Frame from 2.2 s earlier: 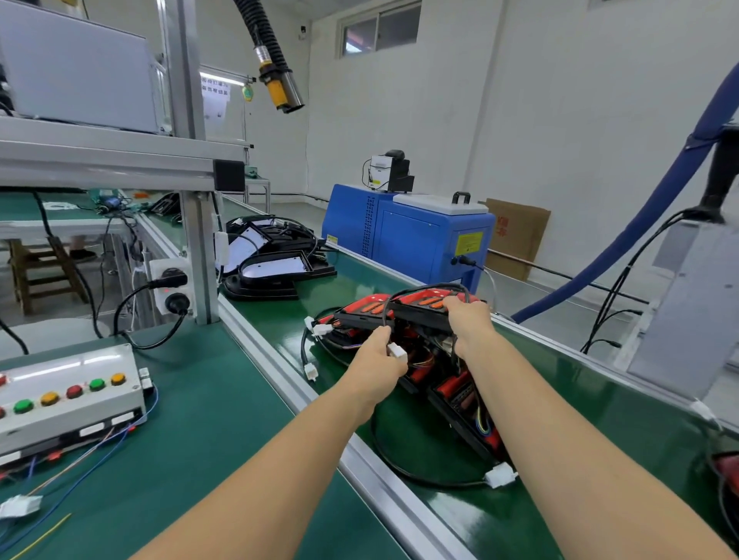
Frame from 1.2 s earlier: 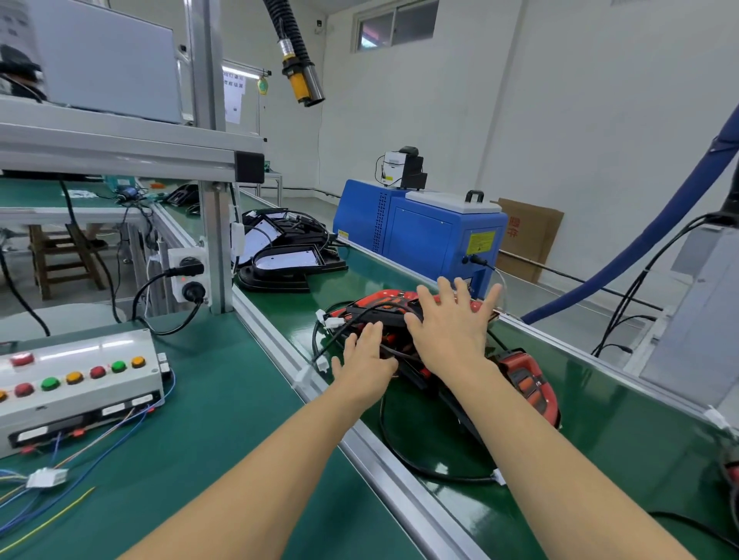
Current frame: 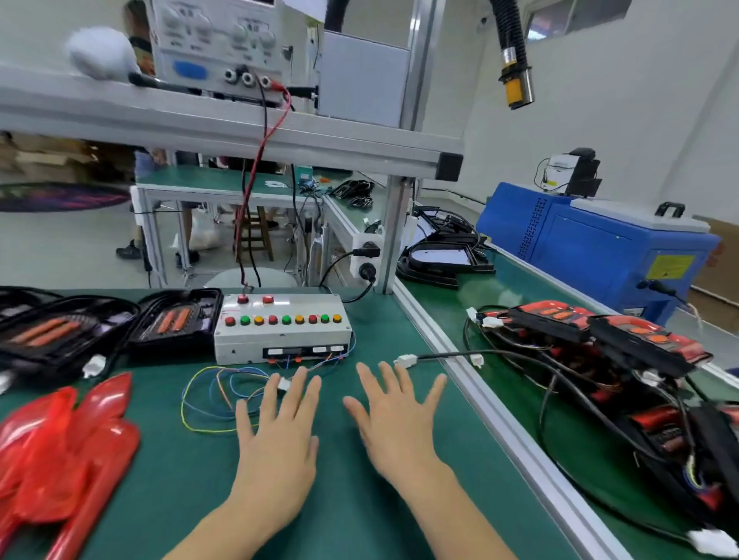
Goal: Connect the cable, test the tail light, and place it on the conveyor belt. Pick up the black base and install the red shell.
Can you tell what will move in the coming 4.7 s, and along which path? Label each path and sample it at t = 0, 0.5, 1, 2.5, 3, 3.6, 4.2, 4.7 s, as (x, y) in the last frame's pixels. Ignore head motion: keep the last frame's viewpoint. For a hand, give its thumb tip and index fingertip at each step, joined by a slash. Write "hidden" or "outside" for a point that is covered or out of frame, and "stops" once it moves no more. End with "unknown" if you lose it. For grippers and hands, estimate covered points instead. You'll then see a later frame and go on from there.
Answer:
black tail light base with cable: (58, 335) (58, 335) (58, 335) (58, 335) (58, 335) (58, 335) (74, 309) hidden
left hand: (312, 422)/(310, 361) (266, 433)/(273, 371) (269, 437)/(278, 386) outside outside outside outside outside
right hand: (349, 390)/(362, 354) (282, 411)/(290, 371) (276, 423)/(279, 389) (269, 417)/(275, 383) (238, 423)/(215, 406) (64, 403)/(69, 352) outside/(22, 338) (10, 326)/(16, 316)

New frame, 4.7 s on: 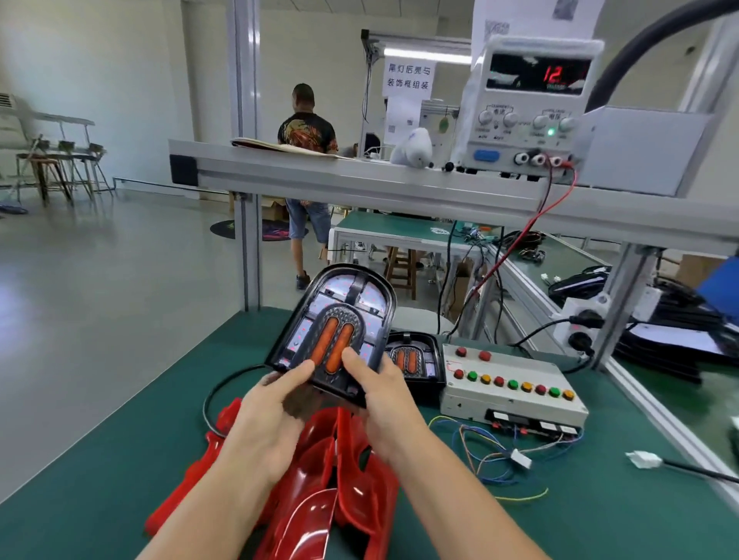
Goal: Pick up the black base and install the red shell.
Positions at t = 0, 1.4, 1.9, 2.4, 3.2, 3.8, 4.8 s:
black tail light base with cable: (335, 333) (613, 452) (566, 473) (607, 520) (573, 507) (570, 510) (602, 525)
curved red shell: (382, 496) (382, 496) (382, 496) (382, 496) (382, 496) (376, 503) (383, 454)
left hand: (316, 364)/(328, 356) (341, 406)/(343, 406) (311, 340)/(314, 341) (372, 396)/(424, 363) (375, 452)/(381, 444) (361, 439)/(375, 419) (364, 437)/(404, 398)
right hand: (339, 354)/(336, 344) (637, 472)/(593, 468) (589, 495)/(550, 485) (631, 536)/(602, 519) (592, 511)/(587, 493) (553, 506)/(555, 465) (369, 539)/(397, 448)

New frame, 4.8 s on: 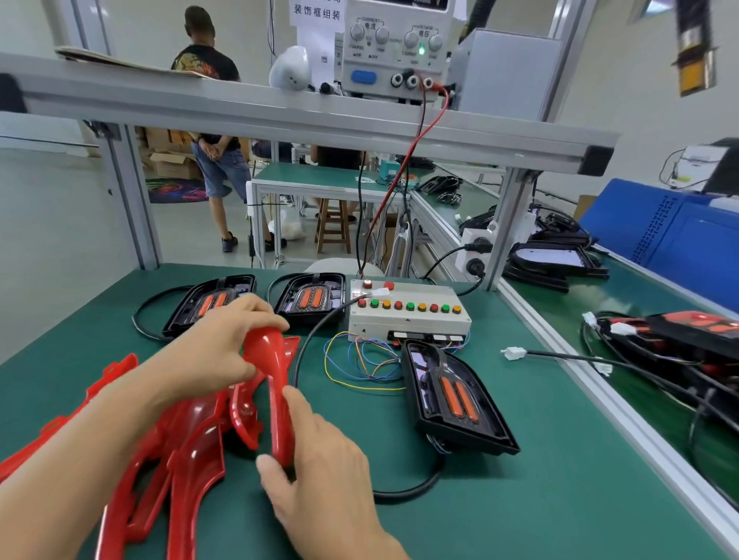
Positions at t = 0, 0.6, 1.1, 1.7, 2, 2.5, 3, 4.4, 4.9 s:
black tail light base with cable: (456, 396) (449, 392) (436, 383) (423, 384) (413, 390) (417, 391) (422, 390) stops
curved red shell: (274, 375) (467, 343) (455, 356) (440, 350) (428, 350) (427, 352) (430, 352) (435, 354) (436, 358)
left hand: (258, 365)/(296, 324) (419, 341)/(404, 350) (399, 376)/(401, 350) (400, 315)/(402, 318) (397, 323)/(399, 321) (392, 329)/(396, 333) (395, 326)/(397, 331) (378, 333)/(374, 318) (210, 327)/(227, 319)
right hand: (260, 447)/(285, 367) (473, 365)/(470, 368) (468, 384)/(462, 369) (449, 385)/(448, 342) (443, 394)/(442, 357) (435, 393)/(430, 378) (441, 380)/(427, 379) (452, 381)/(432, 390) (451, 382)/(439, 391)

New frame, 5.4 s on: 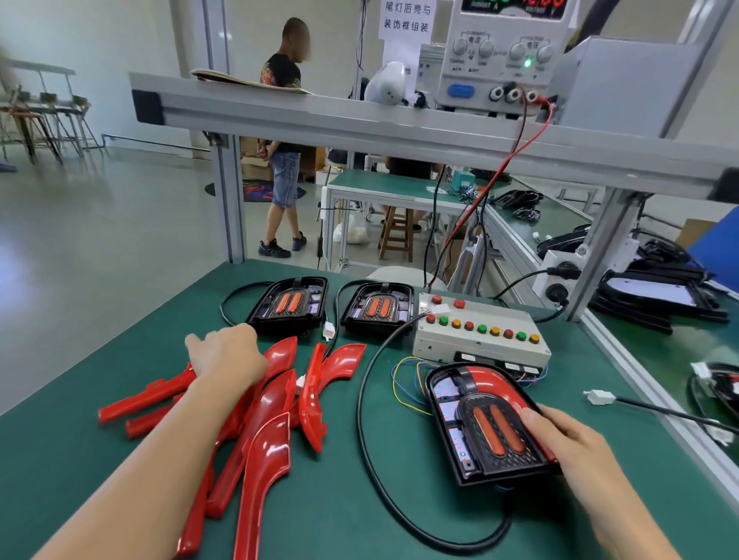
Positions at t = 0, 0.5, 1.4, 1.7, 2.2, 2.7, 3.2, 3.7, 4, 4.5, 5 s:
black tail light base with cable: (491, 423) (485, 424) (481, 424) (481, 424) (488, 414) (499, 394) (499, 394) (514, 396) (504, 394) (515, 399) (485, 376)
curved red shell: (506, 390) (501, 387) (553, 439) (544, 424) (528, 398) (513, 372) (513, 373) (530, 378) (519, 372) (530, 379) (498, 348)
curved red shell: (167, 412) (204, 381) (455, 330) (512, 328) (510, 322) (477, 393) (462, 394) (478, 388) (468, 392) (480, 398) (464, 385)
left hand: (244, 358)/(248, 357) (273, 328)/(265, 318) (398, 289)/(413, 290) (420, 341)/(425, 339) (444, 369)/(463, 371) (426, 334)/(456, 354) (426, 335)/(461, 356) (433, 336)/(468, 355) (429, 335)/(460, 353) (440, 342)/(468, 359) (432, 335)/(426, 332)
right hand: (517, 412)/(508, 408) (506, 390)/(526, 368) (452, 392)/(447, 357) (495, 385)/(490, 349) (496, 376)/(493, 342) (474, 449)/(474, 410) (458, 477)/(466, 425) (472, 445)/(477, 403) (467, 466)/(473, 419) (476, 447)/(478, 401) (540, 410)/(575, 381)

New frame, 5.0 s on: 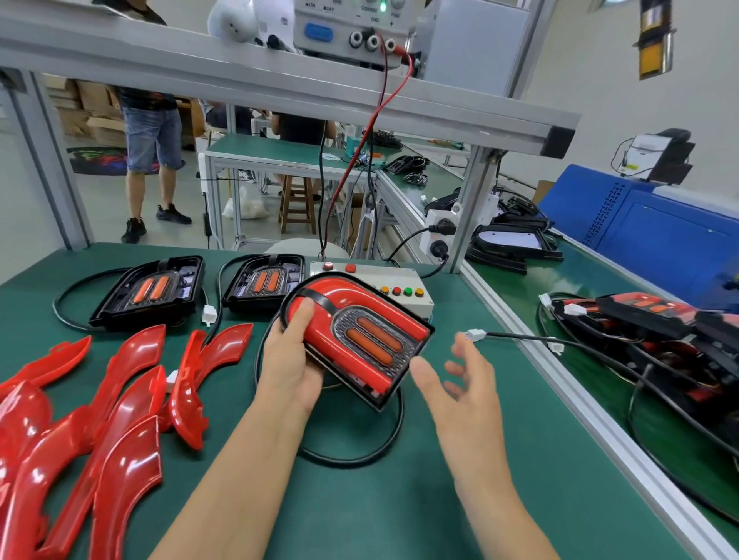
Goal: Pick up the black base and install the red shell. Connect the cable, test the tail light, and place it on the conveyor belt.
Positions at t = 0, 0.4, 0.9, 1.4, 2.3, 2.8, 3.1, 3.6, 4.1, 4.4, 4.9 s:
black tail light base with cable: (360, 335) (368, 336) (377, 337) (379, 337) (437, 358) (458, 355) (513, 348) (584, 280) (579, 255) (543, 287) (495, 359)
curved red shell: (375, 305) (381, 307) (390, 306) (392, 308) (471, 347) (497, 347) (550, 359) (606, 282) (613, 252) (580, 289) (525, 356)
curved red shell: (331, 348) (334, 348) (346, 350) (348, 351) (402, 335) (423, 334) (481, 325) (557, 263) (550, 238) (513, 272) (466, 343)
left hand: (318, 302)/(314, 301) (320, 305)/(319, 309) (334, 307)/(333, 304) (337, 310)/(335, 305) (407, 342)/(412, 331) (368, 314)/(378, 308) (351, 326)/(343, 333) (310, 361)/(294, 336) (303, 322)/(308, 324) (294, 314)/(302, 304) (304, 309)/(313, 299)
right hand: (414, 356)/(447, 324) (372, 380)/(376, 365) (383, 383)/(377, 366) (385, 387)/(384, 366) (500, 328)/(406, 324) (516, 325)/(438, 325) (592, 346)/(534, 317) (673, 267)/(617, 260) (665, 228)/(594, 233) (613, 261)/(545, 263) (520, 330)/(498, 345)

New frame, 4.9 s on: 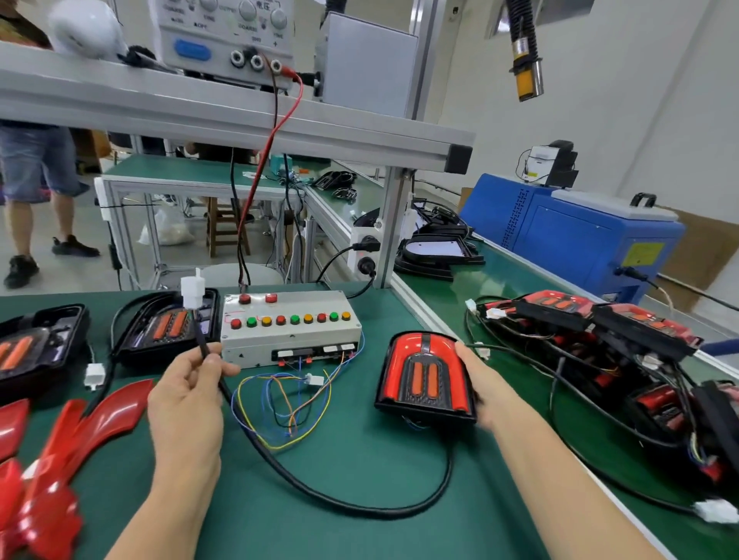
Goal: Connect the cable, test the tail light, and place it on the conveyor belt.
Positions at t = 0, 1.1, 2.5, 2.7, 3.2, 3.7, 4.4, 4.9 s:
white test connector with colored wires: (314, 380) hidden (294, 378) (286, 361) (296, 368) stops
left hand: (210, 356)/(219, 343) (274, 358)/(278, 344) (289, 380)/(298, 367) (275, 372)/(288, 348) (280, 378)/(287, 351) (278, 379)/(297, 358) (275, 376)/(293, 359) (299, 387)/(298, 359)
right hand: (447, 342)/(429, 360) (273, 348)/(269, 319) (340, 351)/(329, 331) (329, 364)/(323, 354) (320, 371)/(312, 359) (317, 375)/(312, 360) (303, 377)/(294, 361) (302, 371)/(294, 361)

